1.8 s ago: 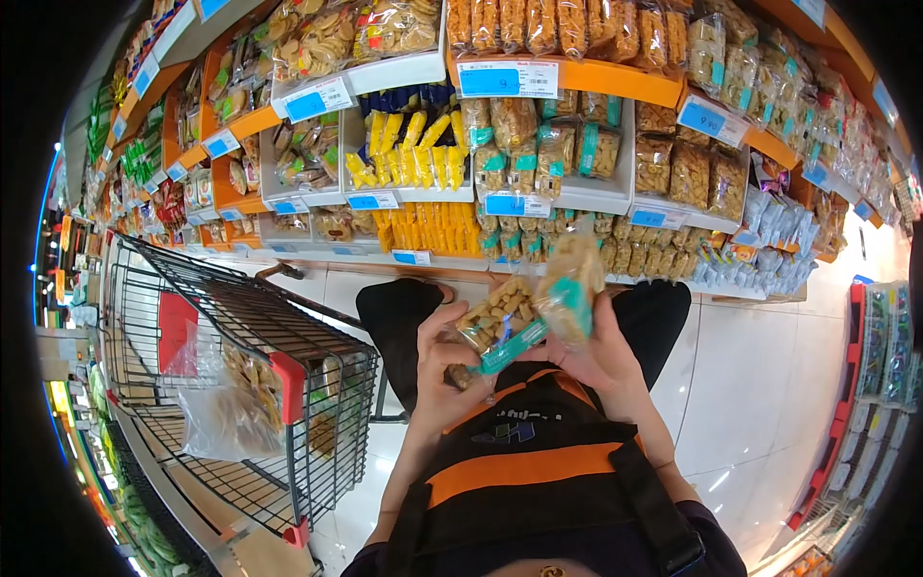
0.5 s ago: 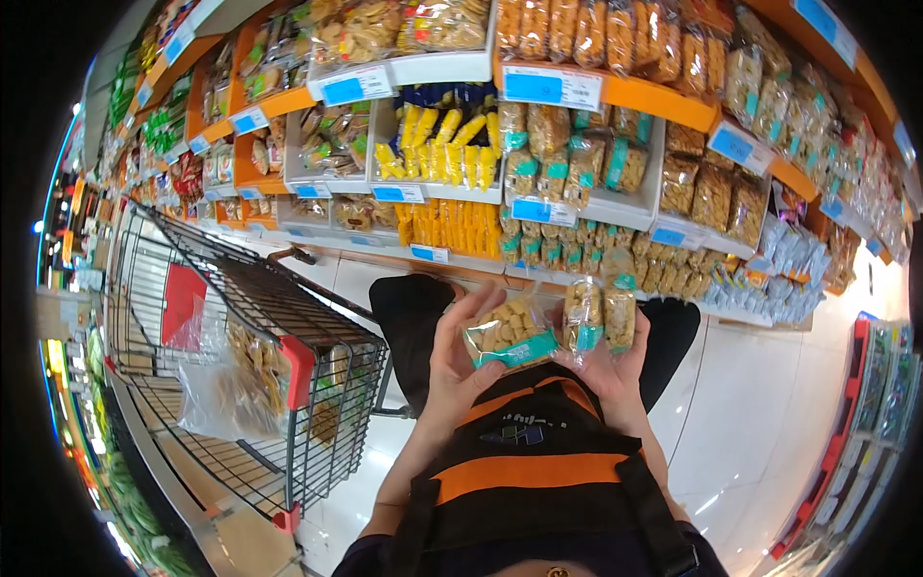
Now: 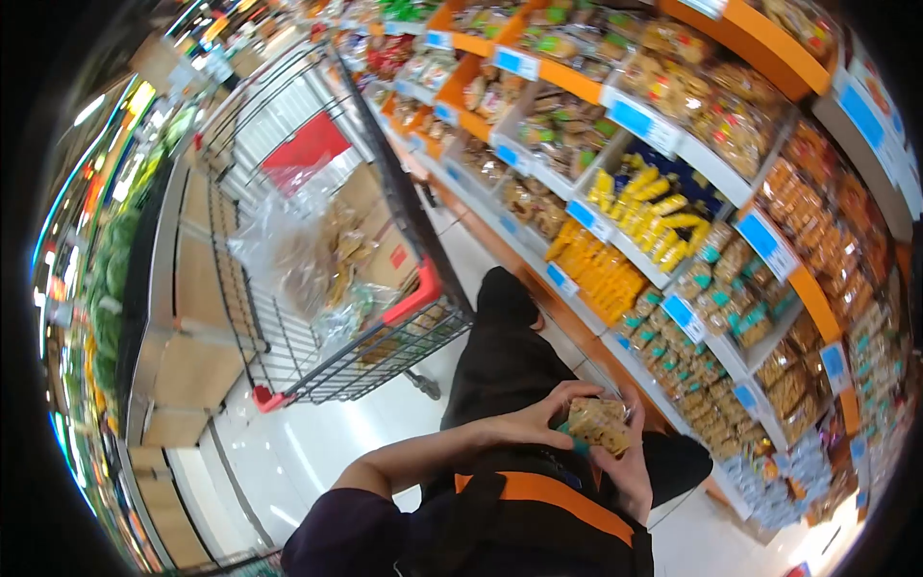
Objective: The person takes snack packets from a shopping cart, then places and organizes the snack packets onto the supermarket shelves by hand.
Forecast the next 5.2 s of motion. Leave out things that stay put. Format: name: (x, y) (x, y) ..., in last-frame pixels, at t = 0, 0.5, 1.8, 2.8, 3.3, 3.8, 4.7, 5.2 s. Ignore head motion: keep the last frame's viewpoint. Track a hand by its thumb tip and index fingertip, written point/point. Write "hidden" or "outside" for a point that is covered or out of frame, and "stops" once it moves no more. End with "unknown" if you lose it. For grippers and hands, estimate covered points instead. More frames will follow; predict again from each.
teal-label snack packet: (594, 424) (322, 260) (348, 298) stops
pair of teal-label snack packets: (607, 415) (349, 258) (370, 269) stops
teal-label snack packet: (720, 300) hidden (730, 298) (659, 370) (615, 372) (619, 387) (610, 401) (619, 444)
teal-label snack packet: (741, 307) hidden (741, 275) (690, 389) (708, 412) (650, 453) (693, 404) (667, 409)
left hand: (575, 440)/(599, 388) (325, 287)/(302, 256) (549, 383)/(568, 363) (657, 400)/(654, 334) (594, 327)/(641, 337) (608, 338)/(640, 367) (616, 358)/(642, 376) (634, 403)/(652, 391)
right hand: (592, 450)/(626, 388) (715, 410)/(666, 360) (718, 308)/(754, 290) (645, 413)/(700, 378) (707, 420)/(742, 391) (675, 438)/(686, 386) (690, 426)/(735, 383) (666, 425)/(700, 390)

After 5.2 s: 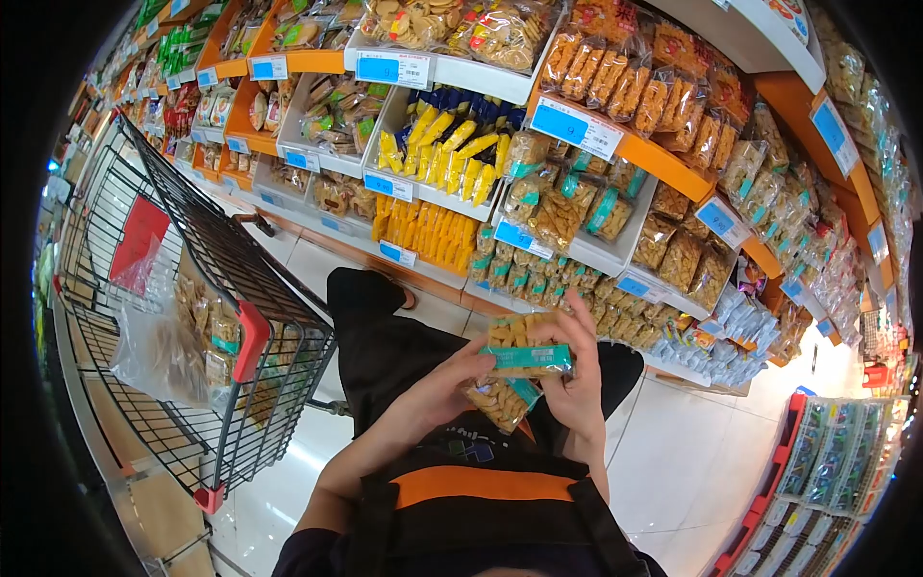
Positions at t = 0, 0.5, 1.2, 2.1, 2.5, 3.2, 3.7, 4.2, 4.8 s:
teal-label snack packet: (503, 398) (498, 393) (482, 406) (212, 354) hidden hidden hidden hidden hidden
teal-label snack packet: (528, 346) (518, 343) (513, 360) (215, 334) hidden hidden hidden hidden hidden
clear packet of golden crackers: (555, 219) (555, 219) (555, 219) (555, 219) (557, 219) (550, 304) (548, 311) (545, 313) (479, 318)
left hand: (490, 355)/(512, 331) (493, 372)/(498, 329) (464, 374)/(489, 346) (212, 376)/(193, 348) (237, 353)/(221, 327) (526, 349)/(501, 264) (524, 357)/(502, 270) (524, 361)/(498, 272) (473, 354)/(451, 285)
right hand: (542, 360)/(555, 312) (534, 362)/(578, 289) (527, 363)/(554, 293) (507, 352)/(502, 313) (554, 251)/(569, 212) (555, 327)/(569, 332) (538, 333)/(560, 349) (538, 335)/(557, 349) (495, 365)/(497, 348)

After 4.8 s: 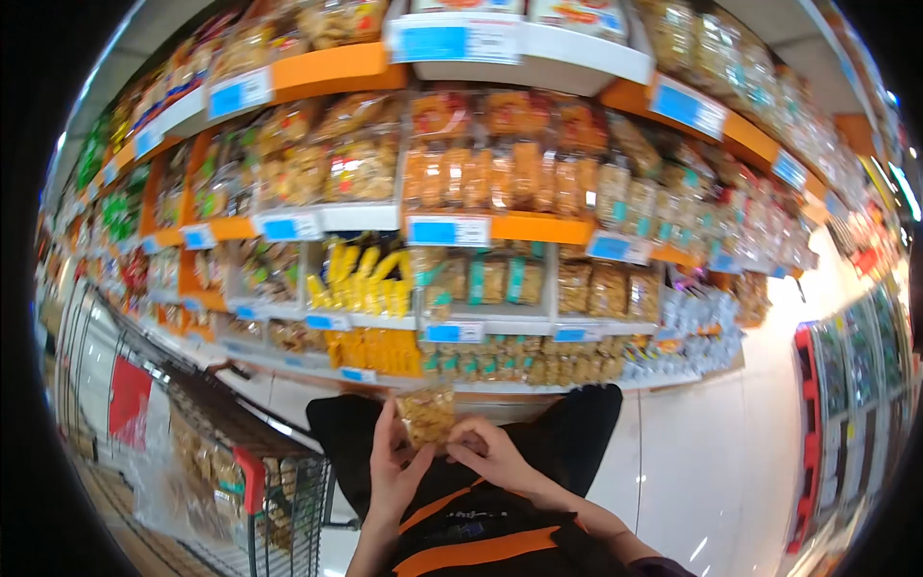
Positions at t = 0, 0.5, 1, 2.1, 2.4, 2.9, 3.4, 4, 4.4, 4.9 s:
clear packet of golden crackers: (425, 415) (652, 290) (612, 289) stops
teal-label snack packet: (440, 296) (440, 296) (440, 296) (440, 296) (447, 295) (460, 295) (417, 411) (415, 419) (407, 421) (417, 421)
teal-label snack packet: (428, 267) (428, 267) (428, 267) (428, 267) (445, 268) (473, 271) (449, 407) (467, 412) (463, 418) (478, 404)
left hand: (432, 446)/(393, 396) (439, 455)/(430, 422) (441, 454)/(441, 425) (451, 467)/(451, 443) (444, 468)/(446, 442) (435, 464)/(443, 443) (420, 421)/(431, 403) (439, 440)/(439, 412) (431, 446)/(430, 406) (415, 450)/(438, 408)
right hand: (454, 450)/(451, 435) (656, 309)/(666, 298) (585, 314)/(602, 297) (542, 316)/(568, 271) (416, 313)/(426, 253) (472, 286)/(489, 256) (459, 452)/(452, 449) (471, 451)/(470, 443) (460, 446)/(493, 376) (472, 450)/(498, 359)

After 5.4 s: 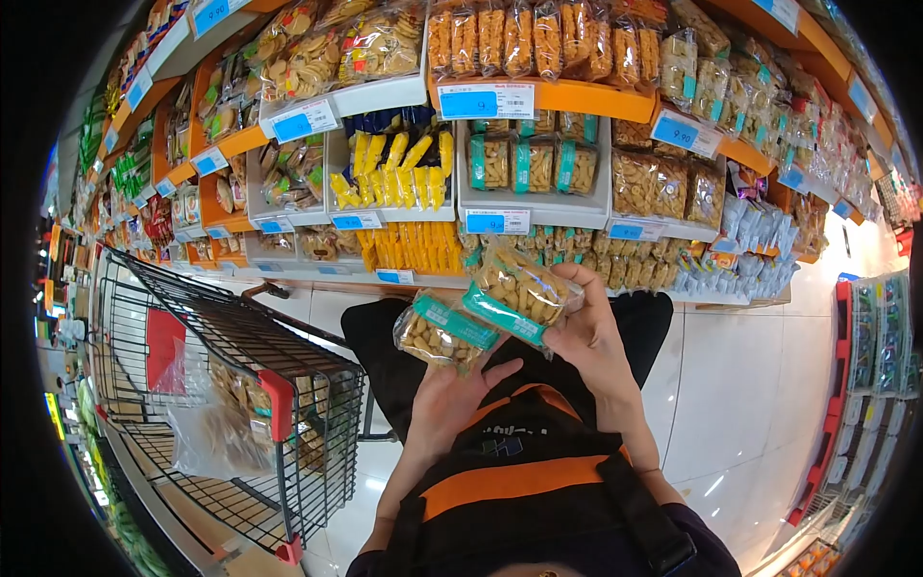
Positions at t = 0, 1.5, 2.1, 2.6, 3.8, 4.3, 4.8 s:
teal-label snack packet: (446, 333) (425, 334) (441, 341) (445, 342) (256, 406) hidden hidden
teal-label snack packet: (521, 296) (541, 316) (543, 320) (541, 322) (255, 392) hidden hidden
left hand: (449, 367)/(465, 309) (446, 365)/(438, 318) (446, 382)/(456, 331) (451, 385)/(462, 332) (297, 453)/(259, 411) (250, 446)/(226, 421) (269, 443)/(248, 418)
right hand: (542, 334)/(557, 264) (577, 304)/(581, 260) (584, 303)/(585, 261) (585, 306)/(584, 264) (492, 347)/(479, 313) (538, 169)/(548, 128) (528, 175)/(552, 150)

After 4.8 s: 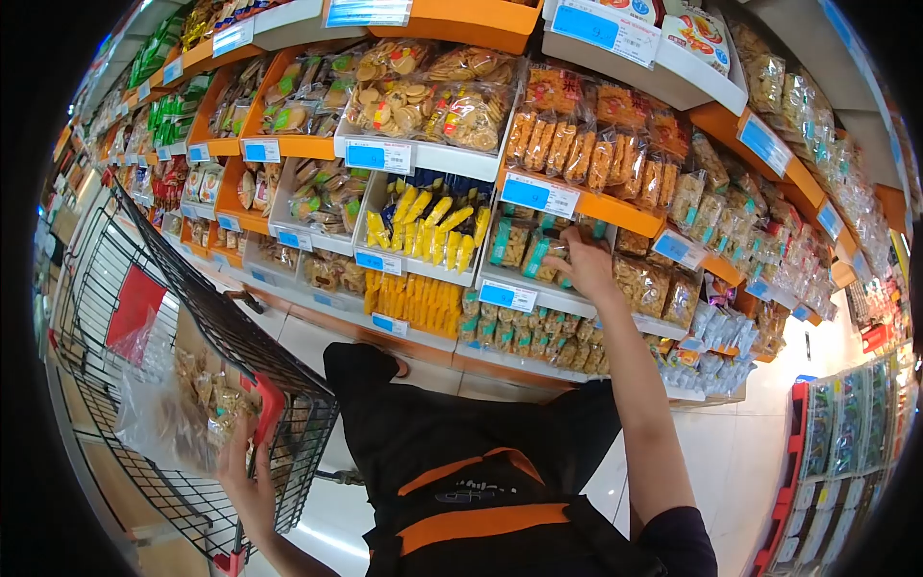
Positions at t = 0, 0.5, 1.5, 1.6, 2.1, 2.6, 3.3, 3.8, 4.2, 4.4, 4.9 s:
teal-label snack packet: (577, 265) (533, 360) (519, 428) (520, 404) (516, 377) (506, 380) (200, 397) (241, 411) hidden hidden hidden
teal-label snack packet: (545, 258) (518, 324) (494, 369) (481, 370) (476, 392) (485, 394) (192, 410) (232, 420) hidden hidden hidden
teal-label snack packet: hidden hidden hidden hidden hidden hidden hidden hidden (543, 240) (524, 250) (451, 370)
left hand: (256, 445)/(240, 413) (419, 423)/(413, 386) (481, 392)/(455, 350) (470, 392)/(444, 350) (468, 407)/(479, 388) (479, 414)/(477, 391) (223, 414)/(178, 393) (254, 422)/(257, 397) (286, 452)/(275, 421) (338, 453)/(329, 423) (448, 392)/(418, 347)
right hand: (543, 261)/(566, 244) (541, 323)/(547, 323) (530, 387)/(505, 390) (536, 383)/(510, 383) (540, 376)/(531, 361) (518, 400)/(529, 376) (497, 423)/(491, 414) (508, 369)/(505, 359) (510, 250)/(529, 222) (529, 255)/(554, 238) (477, 357)/(478, 329)

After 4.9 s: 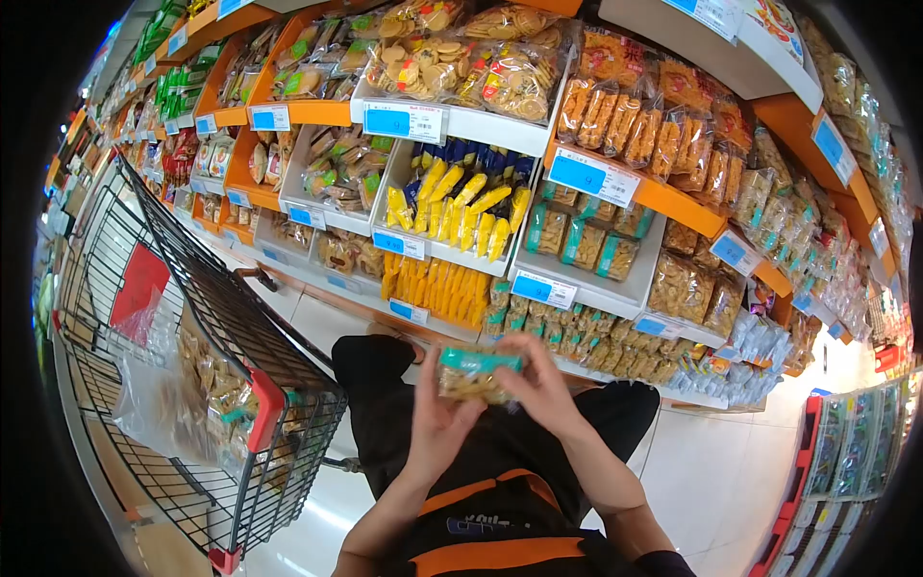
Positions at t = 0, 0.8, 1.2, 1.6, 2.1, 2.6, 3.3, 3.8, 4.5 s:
teal-label snack packet: (477, 376) (228, 402) (223, 406) (213, 411) hidden hidden hidden hidden hidden
left hand: (473, 402)/(440, 348) (226, 421)/(200, 391) (194, 418)/(187, 392) (185, 423)/(178, 395) (275, 428)/(264, 405) (563, 459)/(570, 432) (574, 467)/(575, 445) (586, 485)/(593, 465) (547, 465)/(560, 445)
right hand: (508, 363)/(511, 329) (529, 399)/(529, 357) (531, 399)/(522, 356) (526, 398)/(519, 364) (536, 330)/(522, 326) (539, 301)/(543, 296) (506, 311)/(497, 310) (521, 335)/(510, 337) (610, 230)/(632, 185)

